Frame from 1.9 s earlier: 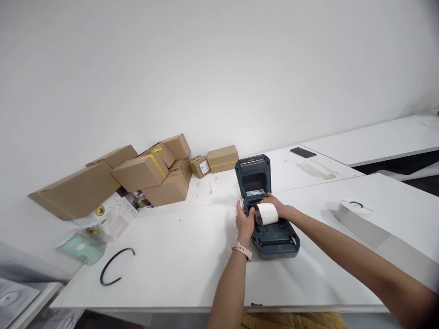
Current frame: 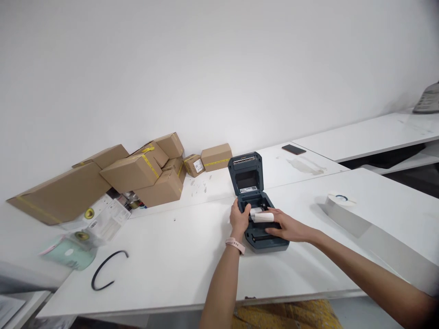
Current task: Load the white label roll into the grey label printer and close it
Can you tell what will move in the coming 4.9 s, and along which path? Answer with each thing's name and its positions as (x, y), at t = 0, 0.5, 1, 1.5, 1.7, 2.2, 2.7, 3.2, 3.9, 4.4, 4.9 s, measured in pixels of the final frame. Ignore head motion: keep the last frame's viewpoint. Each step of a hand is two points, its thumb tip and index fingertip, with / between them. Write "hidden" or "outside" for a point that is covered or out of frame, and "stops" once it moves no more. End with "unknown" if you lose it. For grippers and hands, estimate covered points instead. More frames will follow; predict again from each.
left hand: (249, 205)/(240, 198) (249, 205)/(240, 198) (248, 204)/(240, 198) (248, 204)/(240, 198) (249, 204)/(240, 198) (254, 206)/(263, 206) (251, 207)/(265, 210) stops
right hand: (270, 228)/(258, 222) (275, 230)/(261, 231) (275, 245)/(259, 236) (270, 240)/(256, 233) (268, 243)/(257, 237) (272, 244)/(259, 237) (271, 243)/(257, 237) (271, 244)/(259, 238) (270, 242)/(261, 240) (272, 247)/(260, 241) (273, 253)/(259, 242)

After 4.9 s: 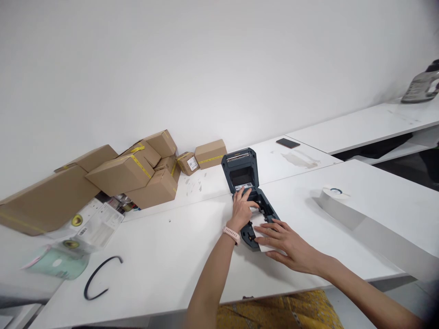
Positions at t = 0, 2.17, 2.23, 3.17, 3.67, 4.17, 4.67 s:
grey label printer: (254, 208) (258, 217) stops
right hand: (269, 253)/(254, 242) (275, 217)/(275, 209) (275, 217)/(276, 209) (280, 231)/(270, 216) (276, 230)/(265, 218) (265, 231)/(258, 221) (267, 205)/(261, 187)

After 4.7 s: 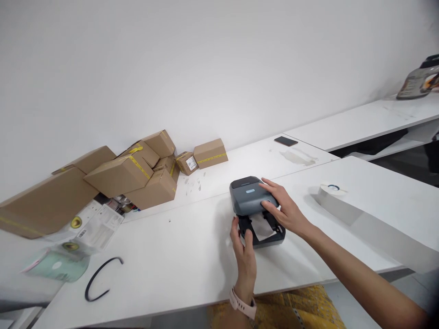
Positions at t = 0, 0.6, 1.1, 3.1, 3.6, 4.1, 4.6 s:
small white paper roll: (259, 224) (259, 224) (252, 212) (299, 199) stops
large white label roll: (333, 194) (333, 194) (333, 194) (334, 193) (294, 199) (252, 207) (246, 208)
left hand: (246, 230)/(236, 219) (243, 199)/(232, 194) (239, 200)/(229, 192) (237, 201)/(230, 192) (238, 200)/(229, 193) (238, 201)/(226, 193) (236, 201)/(226, 193)
right hand: (266, 202)/(260, 185) (249, 141)/(246, 144) (250, 206)/(249, 206) (349, 197)/(341, 185) unknown

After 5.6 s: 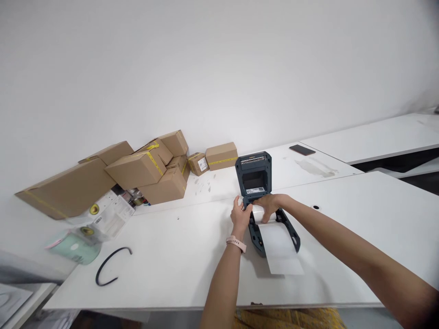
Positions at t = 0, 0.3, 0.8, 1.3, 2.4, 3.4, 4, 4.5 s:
left hand: (251, 206)/(239, 196) (251, 206)/(241, 197) (251, 253)/(256, 236) (274, 267)/(289, 265) (282, 265)/(291, 263) (290, 284)/(294, 276) (266, 208)/(268, 205) (271, 212)/(263, 208)
right hand: (266, 224)/(251, 207) (267, 224)/(252, 209) (310, 242)/(288, 222) (304, 260)/(281, 250) (303, 258)/(285, 252) (315, 275)/(285, 259) (303, 285)/(285, 262) (300, 281)/(284, 259)

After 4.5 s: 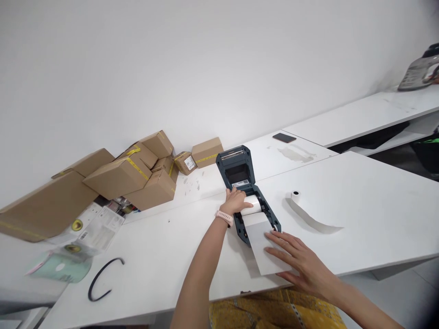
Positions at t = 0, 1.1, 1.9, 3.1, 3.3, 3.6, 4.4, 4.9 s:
grey label printer: (249, 204) (249, 204) (249, 203) (253, 213) stops
left hand: (254, 205)/(246, 201) (259, 223)/(260, 215) (269, 258)/(268, 235) (242, 225)/(234, 218) (244, 227)/(238, 217) (245, 226)/(238, 217) (227, 241)/(237, 233) (228, 241)/(237, 233)
right hand: (280, 267)/(265, 249) (284, 258)/(266, 249) (246, 141)/(241, 140) (263, 210)/(270, 202) (265, 211)/(270, 203) (266, 212)/(271, 202) (260, 232)/(254, 218) (258, 227)/(253, 216)

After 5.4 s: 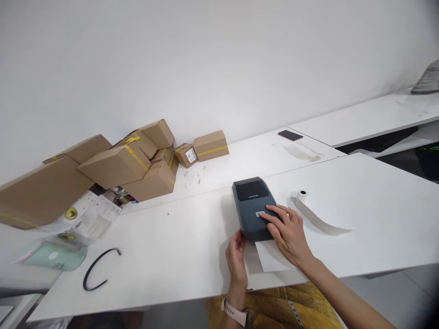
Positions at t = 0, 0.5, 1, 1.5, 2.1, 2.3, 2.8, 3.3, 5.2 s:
grey label printer: (256, 210) (256, 210) (256, 209) (259, 209) (258, 203) (254, 201) stops
large white label roll: hidden hidden hidden hidden (256, 203) (256, 203) (254, 202) (252, 203) (341, 195)
left hand: (232, 237)/(241, 230) (238, 243)/(242, 242) (261, 227)/(242, 207) (257, 229)/(236, 211) (234, 191)/(230, 183) (241, 197)/(237, 191) (239, 197)/(238, 197) stops
right hand: (271, 223)/(260, 215) (273, 221)/(261, 215) (268, 222)/(262, 215) (275, 225)/(277, 202) (255, 158)/(255, 150) (246, 139)/(249, 140) (258, 207)/(247, 191) (257, 210)/(246, 196) unknown

